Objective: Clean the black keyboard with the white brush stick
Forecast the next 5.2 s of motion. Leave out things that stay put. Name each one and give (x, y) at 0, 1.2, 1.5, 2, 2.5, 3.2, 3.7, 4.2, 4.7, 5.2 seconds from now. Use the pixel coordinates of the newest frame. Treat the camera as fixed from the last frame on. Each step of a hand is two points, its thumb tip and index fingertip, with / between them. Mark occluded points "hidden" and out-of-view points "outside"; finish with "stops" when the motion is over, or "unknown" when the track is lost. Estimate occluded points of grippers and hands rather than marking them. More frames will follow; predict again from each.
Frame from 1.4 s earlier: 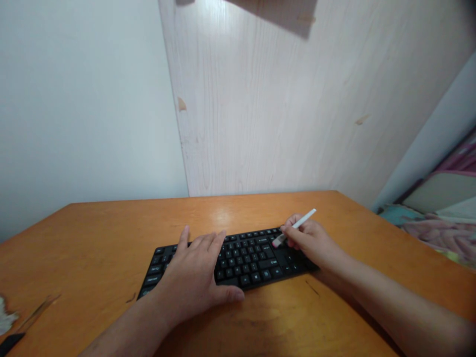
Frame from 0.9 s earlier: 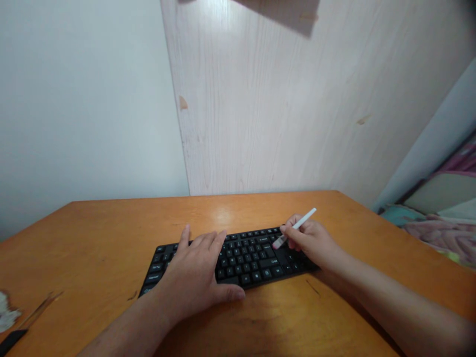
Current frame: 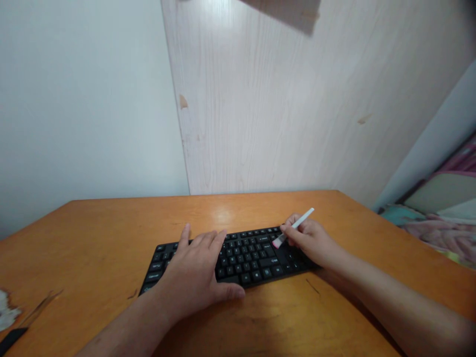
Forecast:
white brush stick with pink bristles: (295, 226) (298, 223) (300, 221) (304, 219) (303, 219) (305, 218) (303, 219) (302, 220) (303, 219) (306, 217)
right hand: (282, 227)/(288, 235) (287, 222)/(292, 230) (288, 220)/(294, 229) (292, 218)/(298, 225) (292, 220)/(297, 226) (293, 218)/(297, 225) (293, 219)/(297, 226) (292, 220)/(296, 226) (292, 218)/(296, 226) (293, 216)/(297, 224)

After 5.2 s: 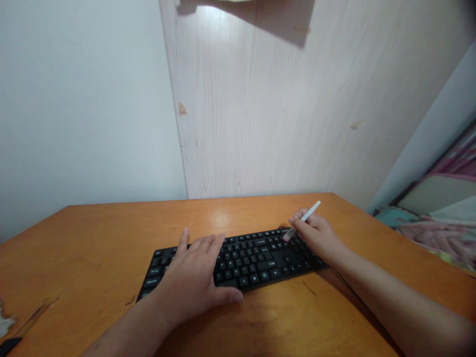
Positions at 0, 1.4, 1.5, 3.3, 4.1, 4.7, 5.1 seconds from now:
white brush stick with pink bristles: (302, 220) (279, 249) (281, 251) hidden (187, 233) (187, 242) (190, 240)
left hand: (240, 297)/(226, 240) (259, 274)/(259, 286) (260, 276)/(258, 285) (177, 298)/(168, 234) (169, 312)/(164, 235) stops
right hand: (290, 219)/(294, 227) (260, 255)/(262, 267) (263, 254)/(264, 269) unknown

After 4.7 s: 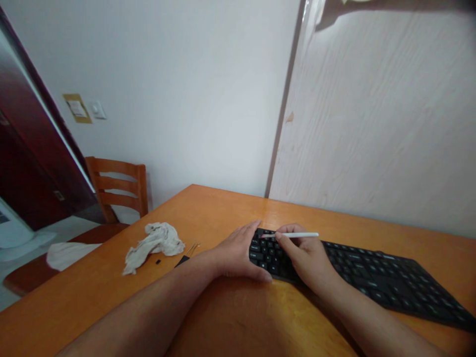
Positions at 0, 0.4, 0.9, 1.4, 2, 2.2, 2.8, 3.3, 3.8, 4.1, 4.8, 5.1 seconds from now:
white brush stick with pink bristles: (291, 235) (292, 234) (294, 232) (285, 237) (286, 236) (285, 235) (284, 235) (281, 236) (284, 236) (286, 236) (290, 234) (287, 237)
right hand: (277, 233)/(279, 239) (281, 232)/(279, 238) (281, 230)/(280, 235) (276, 237)/(273, 242) (276, 235)/(276, 243) (273, 235)/(272, 240) (272, 236)/(272, 242) (270, 238)/(269, 243) (273, 237)/(272, 242) (275, 236)/(274, 243) stops

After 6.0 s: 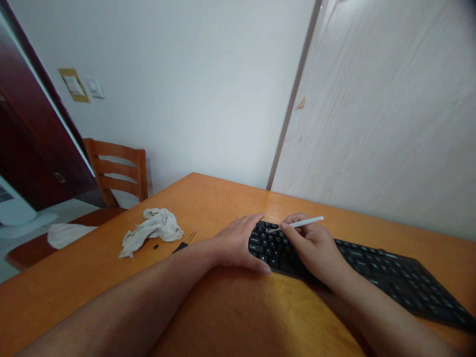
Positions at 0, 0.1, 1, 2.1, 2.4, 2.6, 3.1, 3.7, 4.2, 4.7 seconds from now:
white brush stick with pink bristles: (296, 225) (294, 226) (295, 226) (299, 227) (302, 225) (303, 224) (302, 220) (304, 217) (309, 213) (305, 217)
right hand: (284, 225)/(284, 232) (283, 227)/(283, 233) (283, 227)/(282, 233) (289, 228)/(288, 231) (292, 227)/(290, 230) (292, 226)/(291, 229) (289, 220)/(289, 229) (295, 213)/(291, 226) (300, 208)/(296, 220) (293, 214)/(287, 222)

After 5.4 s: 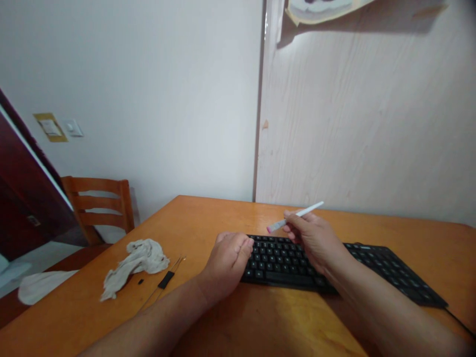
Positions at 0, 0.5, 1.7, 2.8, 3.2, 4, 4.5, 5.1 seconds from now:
white brush stick with pink bristles: (295, 216) (285, 231) (290, 227) (291, 228) (294, 225) (295, 226) (301, 217) (331, 243)
left hand: (252, 242)/(250, 257) (264, 270)/(253, 236) (267, 290)/(253, 233) (267, 289)/(253, 233) (266, 288)/(254, 234) (265, 288)/(253, 233) stops
right hand: (285, 213)/(287, 222) (273, 232)/(279, 240) (279, 228)/(281, 236) (281, 229)/(283, 237) (285, 227)/(286, 235) (287, 228)/(289, 235) (289, 219)/(292, 225) (319, 243)/(316, 248)

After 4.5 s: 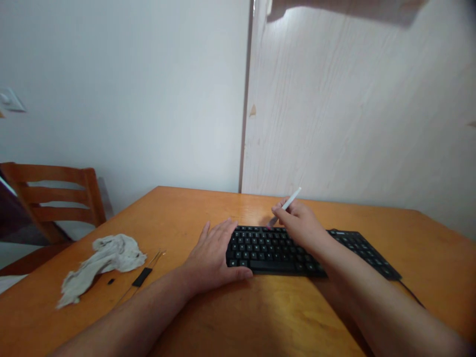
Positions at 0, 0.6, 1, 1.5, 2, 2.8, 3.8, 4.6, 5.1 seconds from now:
white brush stick with pink bristles: (285, 206) (312, 230) (301, 245) (305, 244) (303, 245) (305, 246) (296, 260) (304, 241) (294, 256)
right hand: (274, 209)/(276, 215) (301, 231)/(298, 236) (293, 246)/(288, 243) (296, 246)/(292, 244) (294, 247)/(290, 245) (295, 248)/(290, 247) (289, 261)/(287, 267) (300, 235)/(298, 242) (289, 253)/(287, 257)

